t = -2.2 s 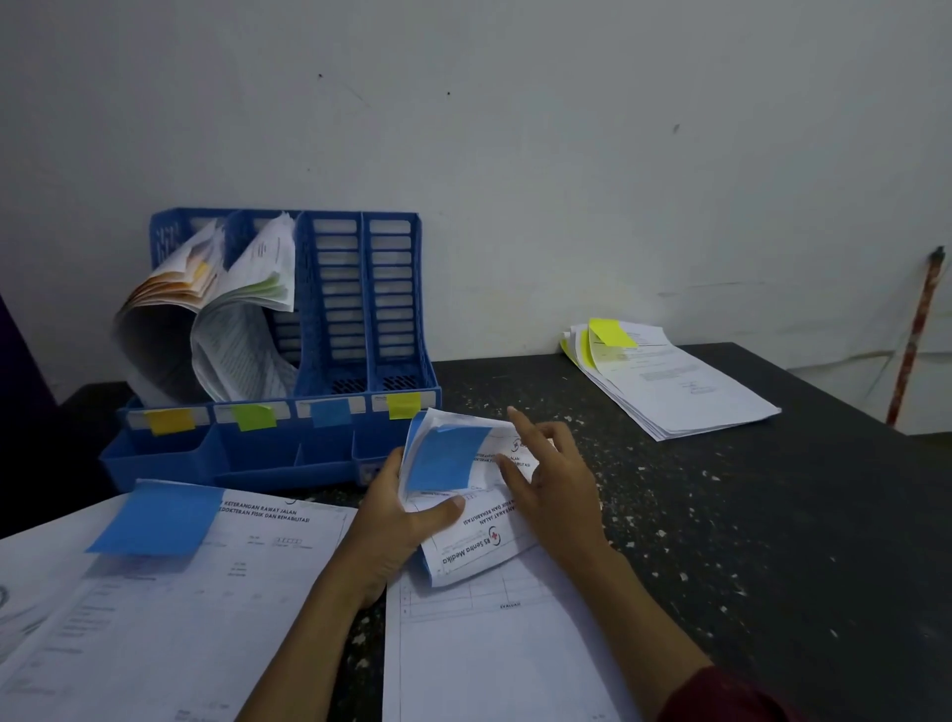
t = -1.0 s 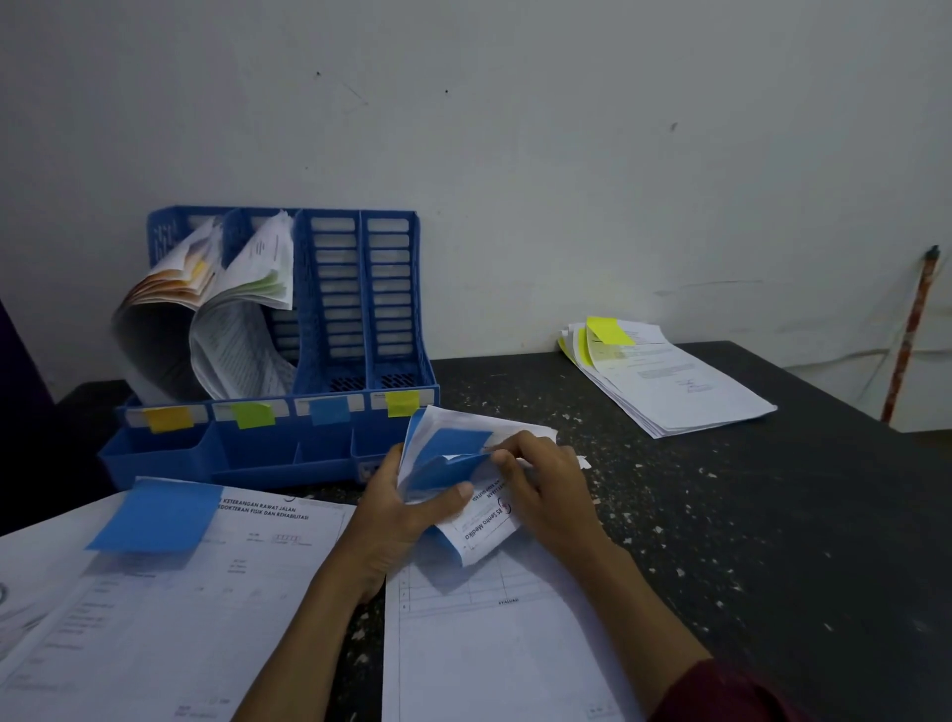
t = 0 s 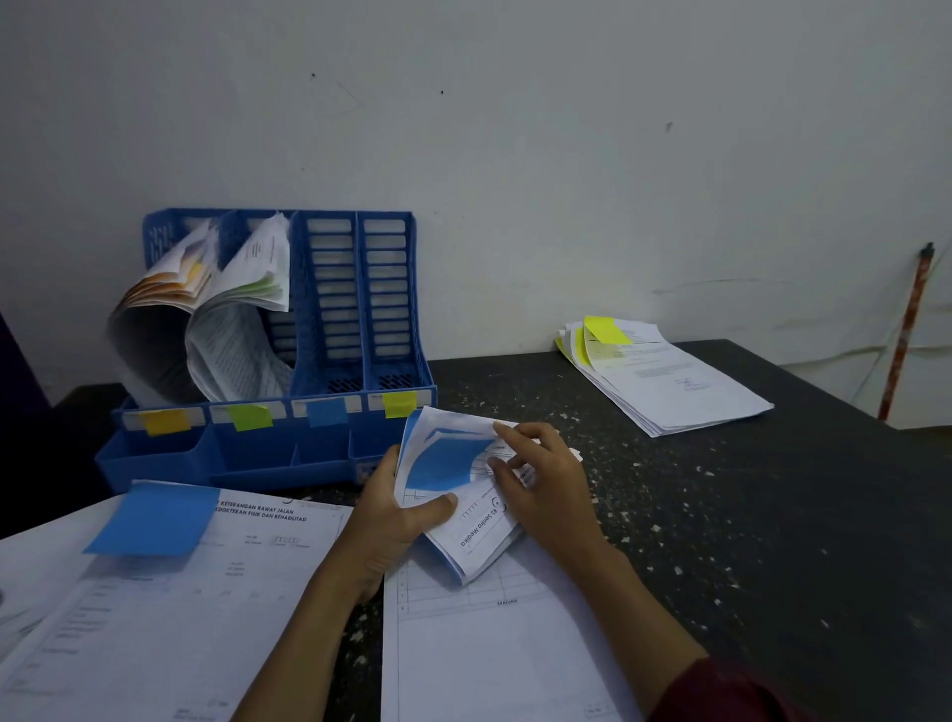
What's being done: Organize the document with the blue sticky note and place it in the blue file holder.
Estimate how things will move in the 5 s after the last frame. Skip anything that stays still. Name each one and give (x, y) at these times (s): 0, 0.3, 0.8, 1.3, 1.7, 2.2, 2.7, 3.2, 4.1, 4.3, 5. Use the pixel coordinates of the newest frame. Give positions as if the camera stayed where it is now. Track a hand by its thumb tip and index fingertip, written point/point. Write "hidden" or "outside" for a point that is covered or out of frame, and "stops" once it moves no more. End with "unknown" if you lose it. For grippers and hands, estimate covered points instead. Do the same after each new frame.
left hand: (459, 502)/(433, 447) (461, 501)/(436, 448) (470, 494)/(442, 447) (455, 483)/(443, 451) (464, 503)/(437, 454) (462, 501)/(439, 454) (439, 438)/(441, 444) (464, 491)/(443, 451) (462, 503)/(437, 451) (473, 500)/(441, 449) (448, 455)/(447, 448)
right hand: (493, 462)/(496, 421) (491, 462)/(504, 455) (494, 445)/(496, 471) (507, 435)/(492, 480) (491, 458)/(503, 405) (492, 459)/(503, 454) (506, 437)/(501, 473) (508, 434)/(489, 474) (489, 461)/(497, 419) (501, 442)/(504, 449) (506, 433)/(500, 471)

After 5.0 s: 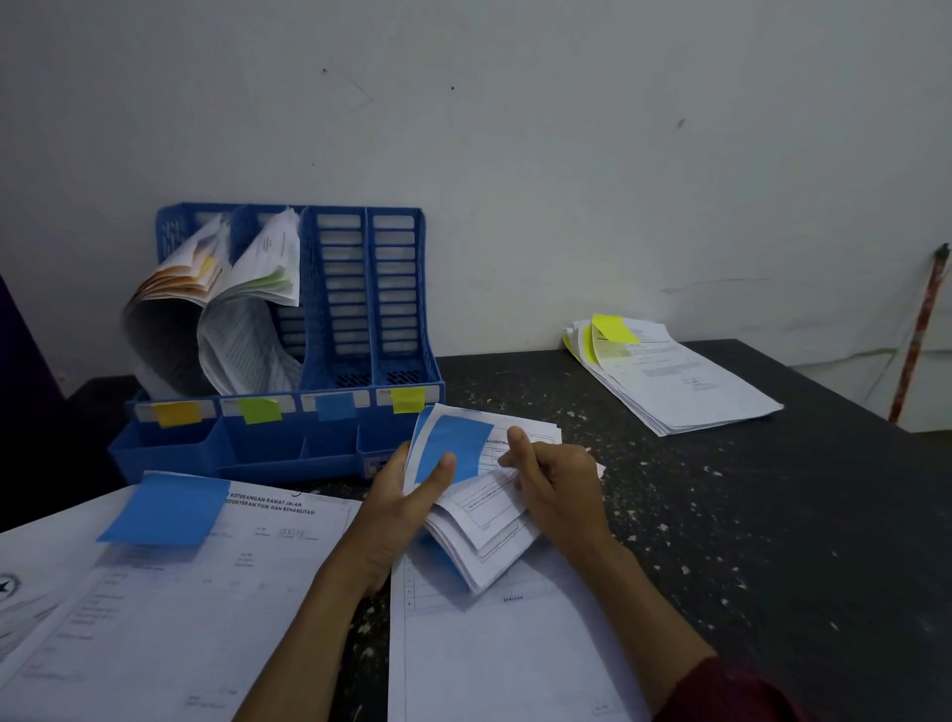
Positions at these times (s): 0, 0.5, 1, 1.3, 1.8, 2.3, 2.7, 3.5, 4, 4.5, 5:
left hand: (456, 451)/(455, 444) (458, 485)/(443, 447) (473, 503)/(442, 444) (464, 506)/(445, 449) (480, 490)/(452, 441) (433, 436)/(443, 435) (438, 432)/(448, 437) (469, 492)/(451, 447) (474, 493)/(454, 447) (475, 488)/(466, 453) (465, 553)/(476, 465)
right hand: (514, 430)/(507, 468) (548, 421)/(518, 466) (497, 458)/(508, 402) (497, 460)/(505, 405) (491, 473)/(512, 457) (502, 458)/(497, 451) (520, 433)/(496, 465) (495, 460)/(508, 399) (502, 454)/(508, 445) (534, 420)/(519, 447) (578, 403)/(532, 446)

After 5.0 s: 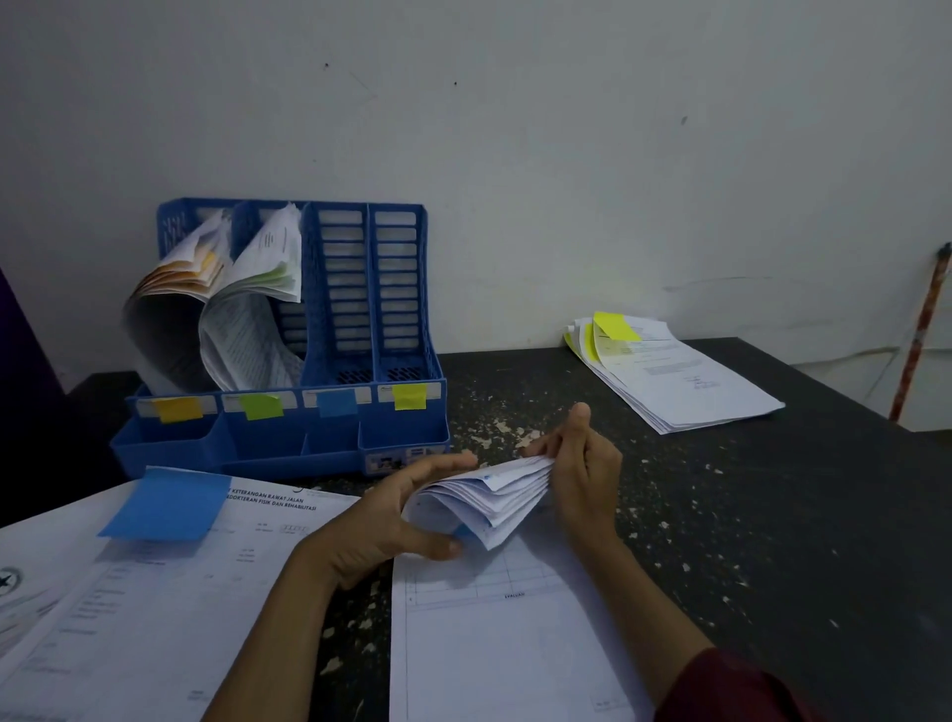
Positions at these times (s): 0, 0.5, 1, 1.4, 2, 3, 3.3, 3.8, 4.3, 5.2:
paper stack with blue sticky notes: (498, 578) (501, 562) (506, 547) (495, 527) (508, 399) (384, 373) (284, 289) (306, 221) (316, 222) (279, 227)
left hand: (467, 550)/(478, 462) (458, 459)/(456, 437) (444, 449)/(437, 432) (439, 415)/(435, 406) (424, 287)/(441, 326) (319, 338)/(308, 340) (183, 260)/(209, 266) (263, 233)/(274, 225) (274, 226)/(277, 213) (228, 242)/(221, 217)
right hand: (580, 400)/(534, 443) (588, 407)/(553, 423) (581, 397)/(567, 416) (554, 395)/(549, 393) (609, 252)/(597, 251) (459, 334)/(461, 334) (433, 413)/(443, 366) (427, 424)/(445, 366) stops

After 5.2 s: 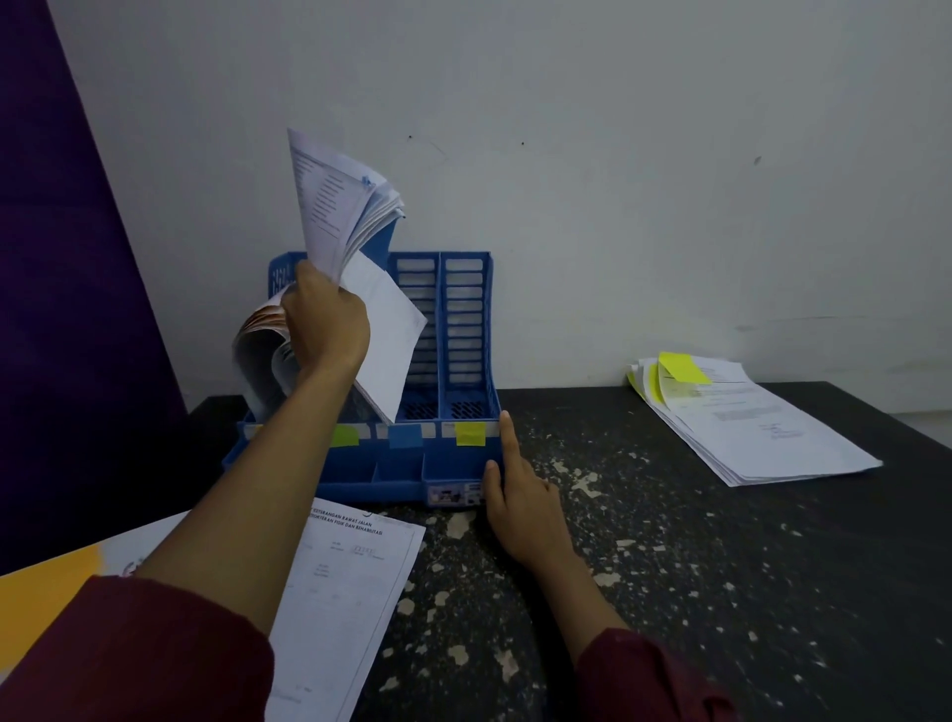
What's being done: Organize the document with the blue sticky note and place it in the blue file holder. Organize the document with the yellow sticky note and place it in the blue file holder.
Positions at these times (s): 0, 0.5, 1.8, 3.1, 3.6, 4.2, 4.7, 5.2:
paper stack with blue sticky notes: (364, 283) (404, 284) (418, 323) (415, 343) stops
paper stack with yellow sticky notes: (747, 420) (747, 420) (747, 420) (747, 420) (747, 420) (733, 415) (734, 418) (769, 423)
left hand: (324, 297)/(320, 276) (373, 291)/(371, 281) (409, 324)/(396, 320) (681, 514)/(674, 480) (759, 507)/(740, 451) (760, 505)/(753, 473) (762, 504)/(753, 472) (743, 459)/(717, 442)
right hand: (490, 460)/(509, 409) (490, 461)/(511, 409) (491, 462)/(511, 410) (727, 496)/(723, 474) (832, 461)/(860, 450) (792, 438)/(837, 440) (815, 445)/(840, 433) (844, 459)/(877, 443)

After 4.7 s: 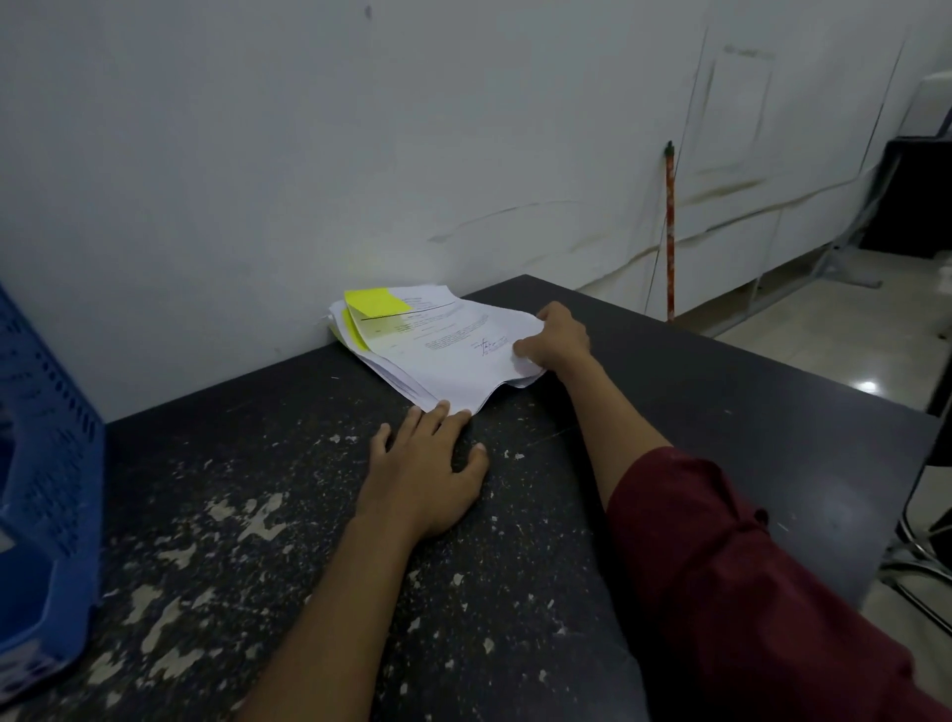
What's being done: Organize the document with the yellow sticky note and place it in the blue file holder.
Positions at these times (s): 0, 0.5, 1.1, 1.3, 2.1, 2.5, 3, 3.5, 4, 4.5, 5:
paper stack with yellow sticky notes: (443, 344) (465, 341) (428, 375) (360, 433) (227, 546) (76, 502) (74, 540) (118, 631) (253, 705) outside outside
left hand: (481, 439)/(469, 402) (447, 397)/(423, 383) (304, 411)/(355, 420) (198, 441)/(308, 426) (4, 686)/(17, 568) outside outside outside (33, 696)/(23, 672) (59, 716)/(75, 672) (77, 695)/(59, 651)
right hand: (521, 344)/(539, 323) (543, 351)/(564, 325) (518, 432)/(546, 401) (479, 471)/(504, 433) (275, 460)/(292, 416) (86, 398)/(129, 319) (99, 519)/(151, 473) (129, 601)/(160, 541) (262, 674)/(326, 558) (178, 623)/(174, 504) (215, 587)/(219, 549)

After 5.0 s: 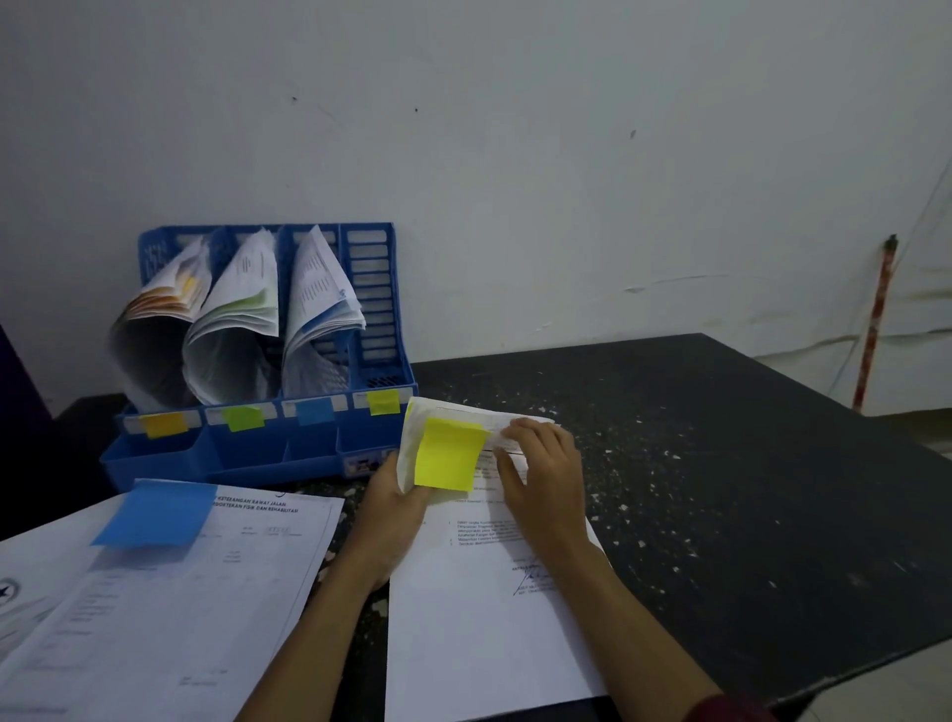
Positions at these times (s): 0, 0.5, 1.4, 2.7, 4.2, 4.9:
left hand: (450, 469)/(442, 449) (396, 433)/(452, 450) (457, 496)/(438, 453) (413, 435)/(440, 438) (464, 481)/(446, 450) (407, 430)/(433, 437)
right hand: (501, 450)/(504, 434) (501, 449)/(494, 453) (497, 465)/(506, 410) (521, 435)/(493, 459) (501, 455)/(509, 447) (509, 430)/(508, 476)

